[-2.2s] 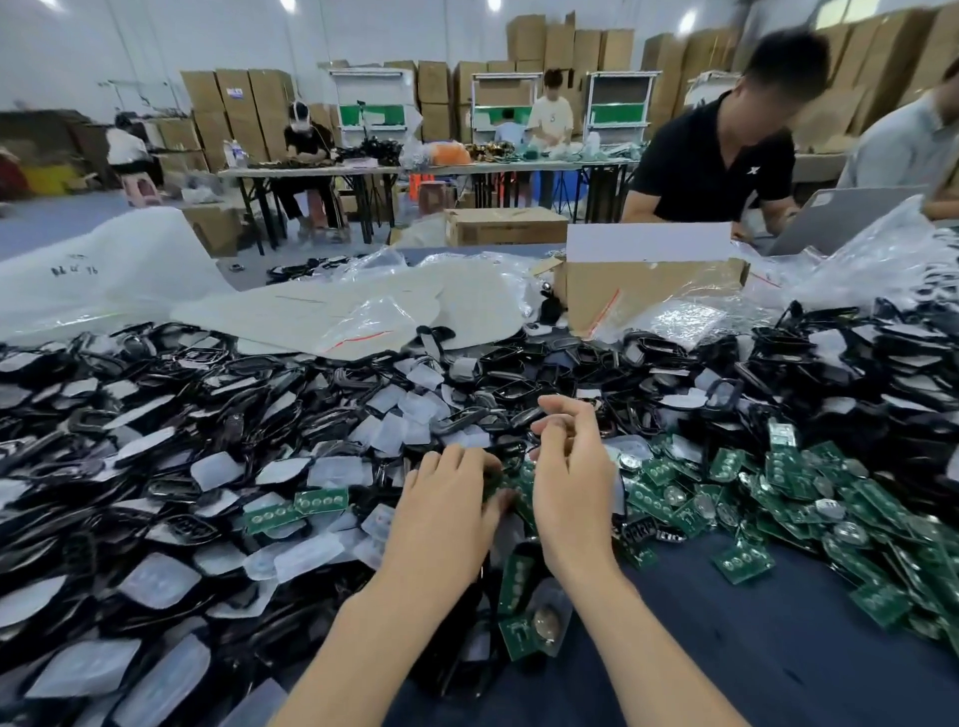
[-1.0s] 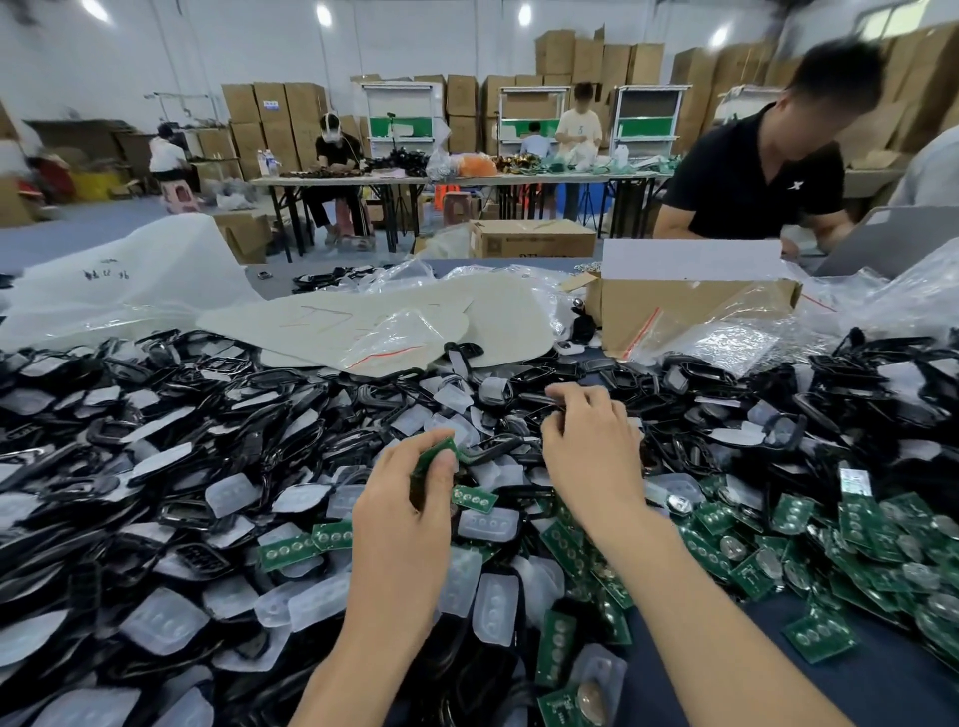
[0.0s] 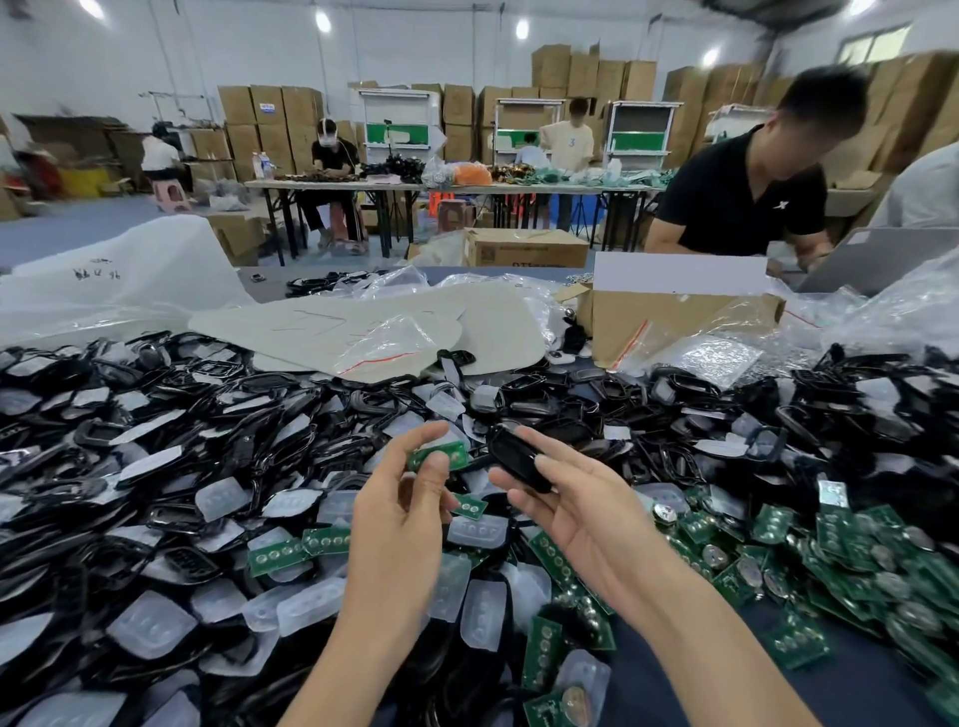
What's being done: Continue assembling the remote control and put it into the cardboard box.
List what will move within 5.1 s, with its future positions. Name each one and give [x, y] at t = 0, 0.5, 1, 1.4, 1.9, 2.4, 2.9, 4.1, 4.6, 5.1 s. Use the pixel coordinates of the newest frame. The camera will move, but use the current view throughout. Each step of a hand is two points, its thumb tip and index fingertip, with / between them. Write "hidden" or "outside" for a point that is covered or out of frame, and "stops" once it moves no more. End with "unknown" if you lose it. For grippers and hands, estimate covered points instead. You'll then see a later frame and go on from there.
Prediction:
green circuit board: [441, 456] [474, 468] [479, 471] [477, 470] [475, 468] [482, 472] [516, 464] [175, 372] [106, 373] [180, 381]
black remote back shell: [518, 457] [490, 455] [483, 458] [481, 457] [475, 461] [479, 467] [517, 469] [174, 382] [103, 378] [177, 384]
left hand: [442, 453]/[455, 426] [472, 463]/[457, 456] [474, 468]/[464, 459] [479, 469]/[467, 459] [472, 468]/[450, 462] [464, 467]/[459, 452] [479, 465]/[479, 450] outside outside outside
right hand: [534, 463]/[513, 435] [503, 480]/[486, 439] [494, 486]/[479, 439] [491, 490]/[479, 438] [481, 496]/[471, 445] [479, 482]/[473, 453] [506, 468]/[504, 452] [168, 373]/[184, 345] [107, 370]/[79, 357] [182, 373]/[152, 366]

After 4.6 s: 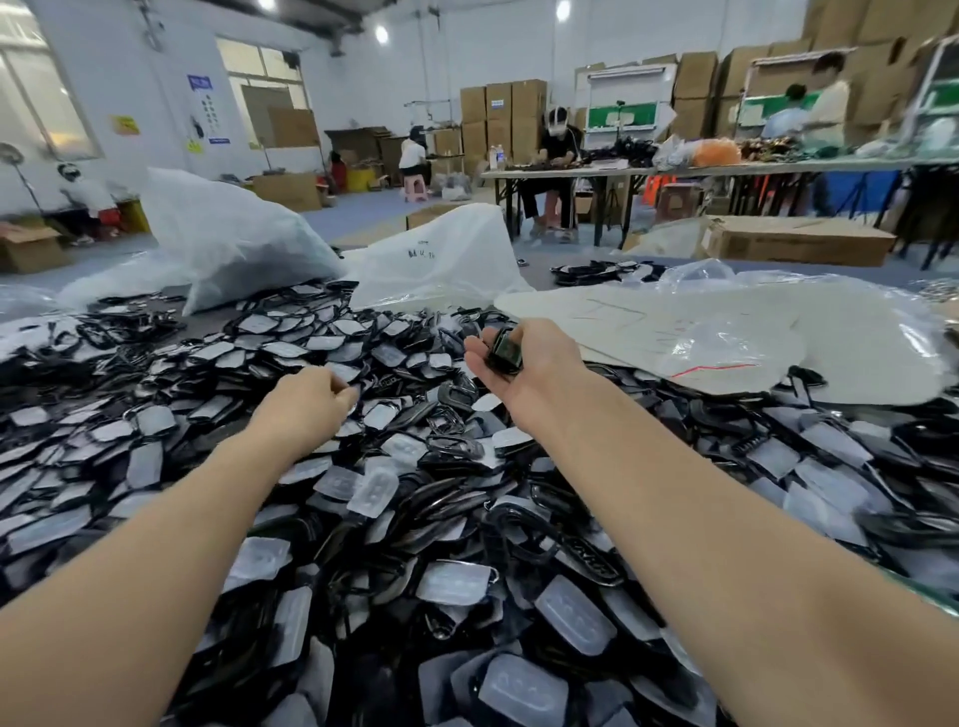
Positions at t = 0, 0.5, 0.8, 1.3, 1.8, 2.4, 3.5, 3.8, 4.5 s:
green circuit board: [506, 349] [552, 365] [614, 379] hidden hidden hidden outside outside outside
black remote back shell: [503, 354] [549, 368] [613, 382] outside outside outside outside outside outside
black remote front shell with translucent keypad: hidden [388, 404] [404, 354] outside outside outside outside outside outside
left hand: [353, 389]/[345, 402] [385, 400]/[368, 399] [407, 349]/[394, 349] outside outside outside outside outside outside
right hand: [511, 348]/[486, 332] [554, 358]/[532, 347] [609, 367]/[599, 346] outside/[930, 476] outside outside outside outside outside

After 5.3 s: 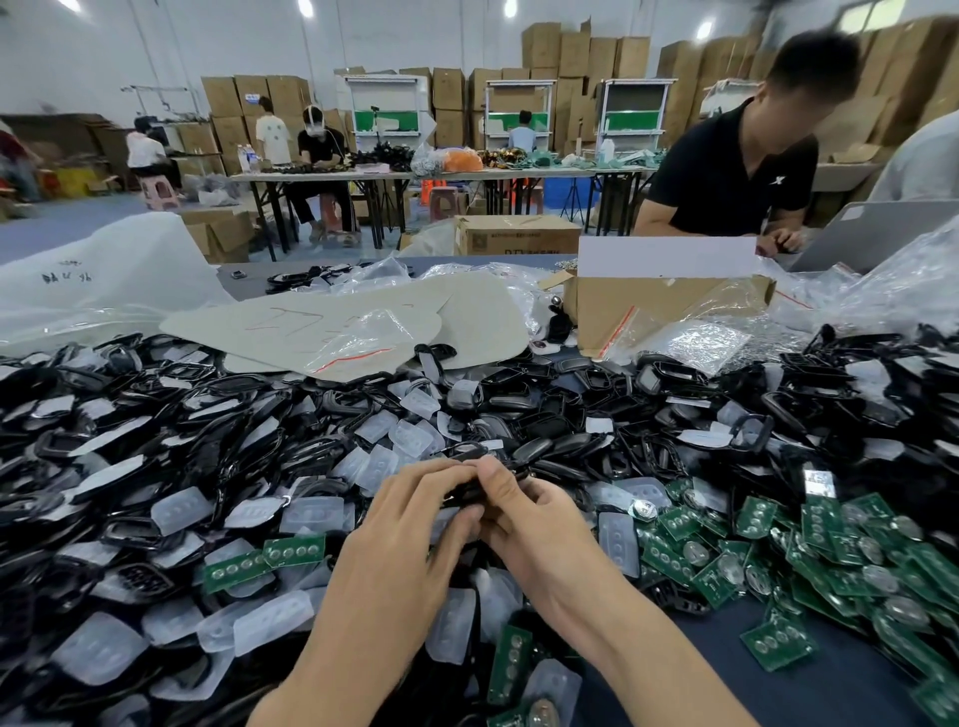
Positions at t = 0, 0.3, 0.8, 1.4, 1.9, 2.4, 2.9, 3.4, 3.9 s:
black remote back shell: [475, 490] [469, 488] [473, 482] [490, 479] [478, 476] [476, 473] [462, 469] stops
black remote front shell with translucent keypad: [468, 480] [464, 476] [467, 473] [484, 473] [475, 469] [473, 466] [459, 463] stops
left hand: [479, 500]/[478, 465] [457, 495]/[466, 477] [453, 494]/[470, 469] [454, 474]/[486, 497] [437, 461]/[445, 469] [448, 469]/[461, 458] [432, 470]/[443, 463] [459, 482]/[465, 451] [440, 481]/[460, 460]
right hand: [475, 447]/[444, 474] [479, 461]/[440, 473] [480, 450]/[450, 483] [446, 492]/[452, 466] [465, 474]/[453, 443] [470, 464]/[462, 448] [460, 473]/[458, 441] [467, 466]/[464, 424] [480, 459]/[455, 429]

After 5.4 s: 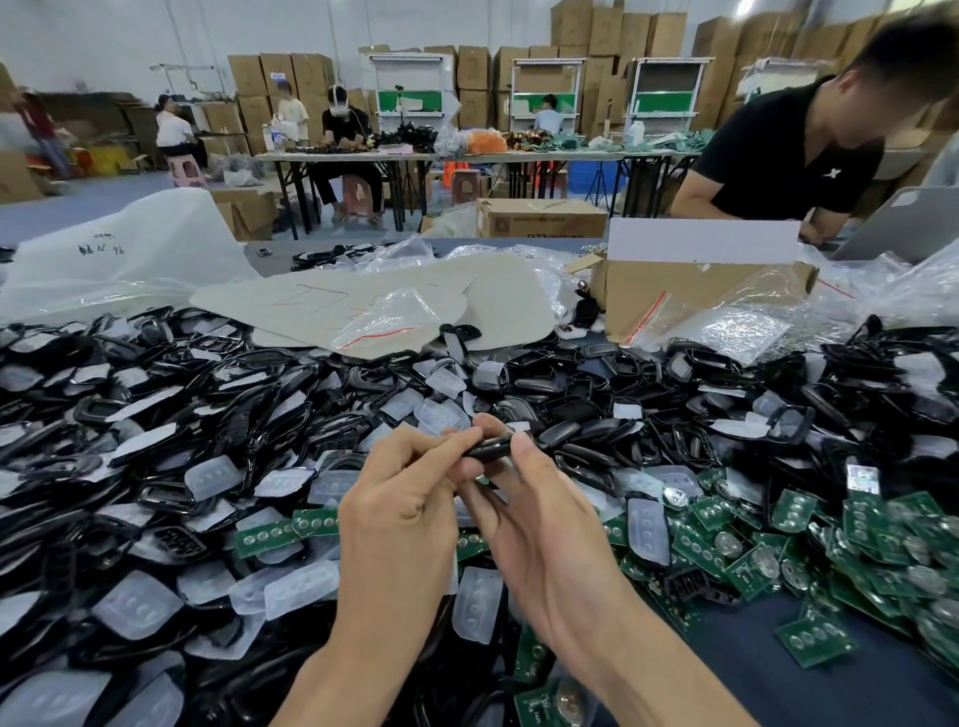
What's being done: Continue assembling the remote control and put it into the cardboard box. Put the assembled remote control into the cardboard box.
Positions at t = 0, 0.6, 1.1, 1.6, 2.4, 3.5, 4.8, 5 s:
black remote back shell: [487, 448] [754, 462] hidden hidden hidden hidden hidden hidden
black remote front shell with translucent keypad: [485, 444] [752, 455] hidden hidden hidden hidden hidden hidden
green circuit board: hidden hidden hidden hidden hidden [439, 438] [487, 460] [461, 450]
black remote back shell: hidden hidden hidden hidden hidden [609, 403] [527, 467] [501, 452]
left hand: [434, 468]/[480, 424] [731, 472]/[759, 437] unknown
right hand: [510, 441]/[464, 426] [791, 450]/[706, 447] unknown

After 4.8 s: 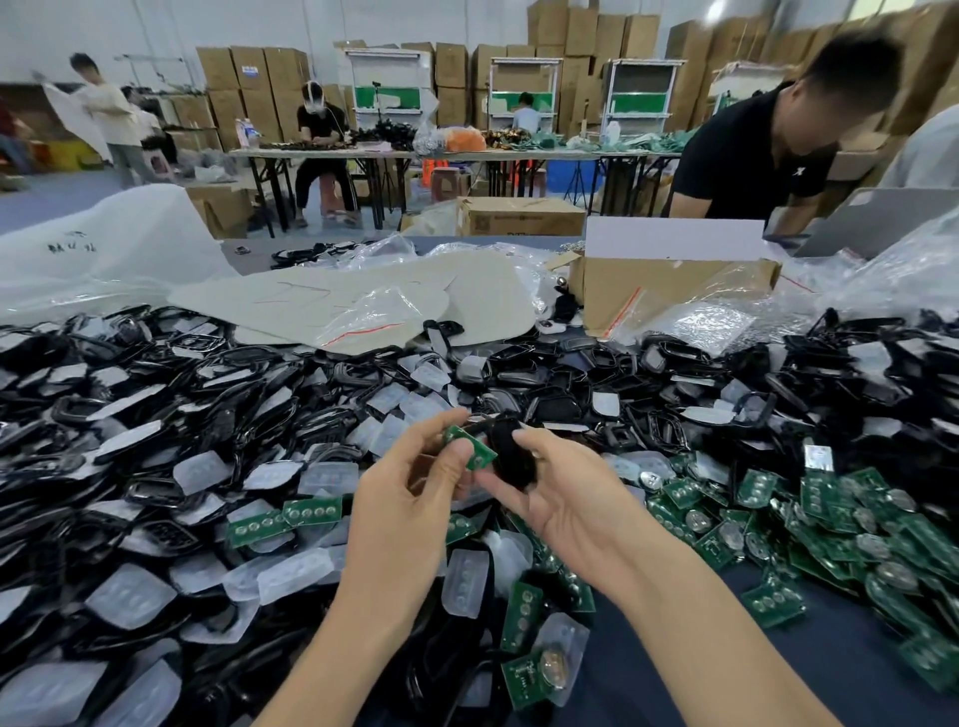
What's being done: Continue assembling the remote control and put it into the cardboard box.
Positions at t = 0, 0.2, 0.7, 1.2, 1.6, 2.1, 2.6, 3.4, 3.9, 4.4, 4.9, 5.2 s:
green circuit board: [470, 445] [446, 437] [455, 444] [455, 440] [450, 437] [473, 441] [581, 396] [406, 389] [97, 340] [60, 350] [120, 359] [144, 361]
black remote back shell: [509, 453] [484, 440] [466, 430] [463, 426] [456, 434] [472, 440] [578, 404] [403, 394] [97, 342] [56, 354] [117, 362] [141, 366]
left hand: [462, 445]/[469, 417] [439, 432]/[431, 418] [449, 433]/[440, 422] [445, 432]/[436, 423] [443, 433]/[424, 415] [455, 442]/[449, 436] [382, 408]/[395, 400] [257, 424]/[260, 443] outside outside outside outside
right hand: [502, 437]/[480, 433] [486, 458]/[475, 407] [468, 458]/[453, 409] [466, 459]/[452, 411] [462, 460]/[442, 415] [468, 454]/[458, 430] [572, 395]/[572, 387] [396, 385]/[396, 374] [71, 326]/[56, 317] [51, 341]/[29, 331] [112, 348]/[92, 343] [142, 349]/[114, 345]

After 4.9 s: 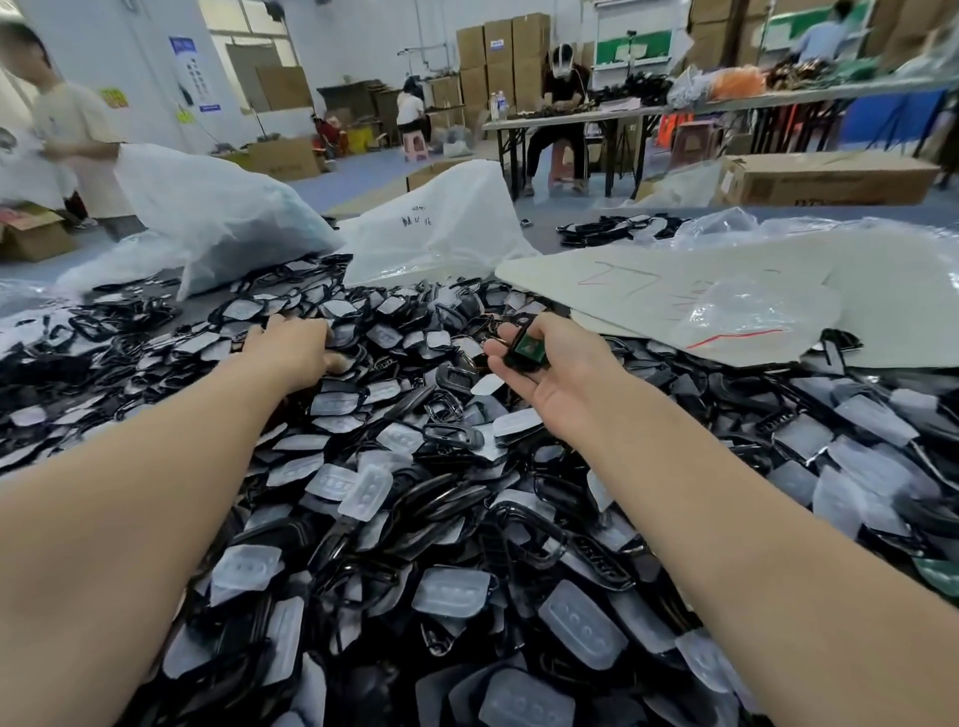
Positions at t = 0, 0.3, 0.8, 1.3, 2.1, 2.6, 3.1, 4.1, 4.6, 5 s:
green circuit board: [529, 348] [556, 355] [621, 369] [762, 471] outside outside outside outside outside hidden
black remote back shell: [526, 351] [553, 360] [617, 374] [762, 480] outside outside outside outside outside outside
black remote front shell with translucent keypad: hidden [327, 350] [347, 363] [708, 410] outside outside outside outside outside outside
left hand: [347, 360]/[327, 339] [342, 360]/[328, 347] [359, 391]/[351, 380] [718, 406]/[704, 399] outside outside outside outside outside outside
right hand: [524, 336]/[507, 329] [552, 341]/[537, 336] [612, 351]/[579, 346] [746, 385]/[711, 400] outside outside outside outside outside outside

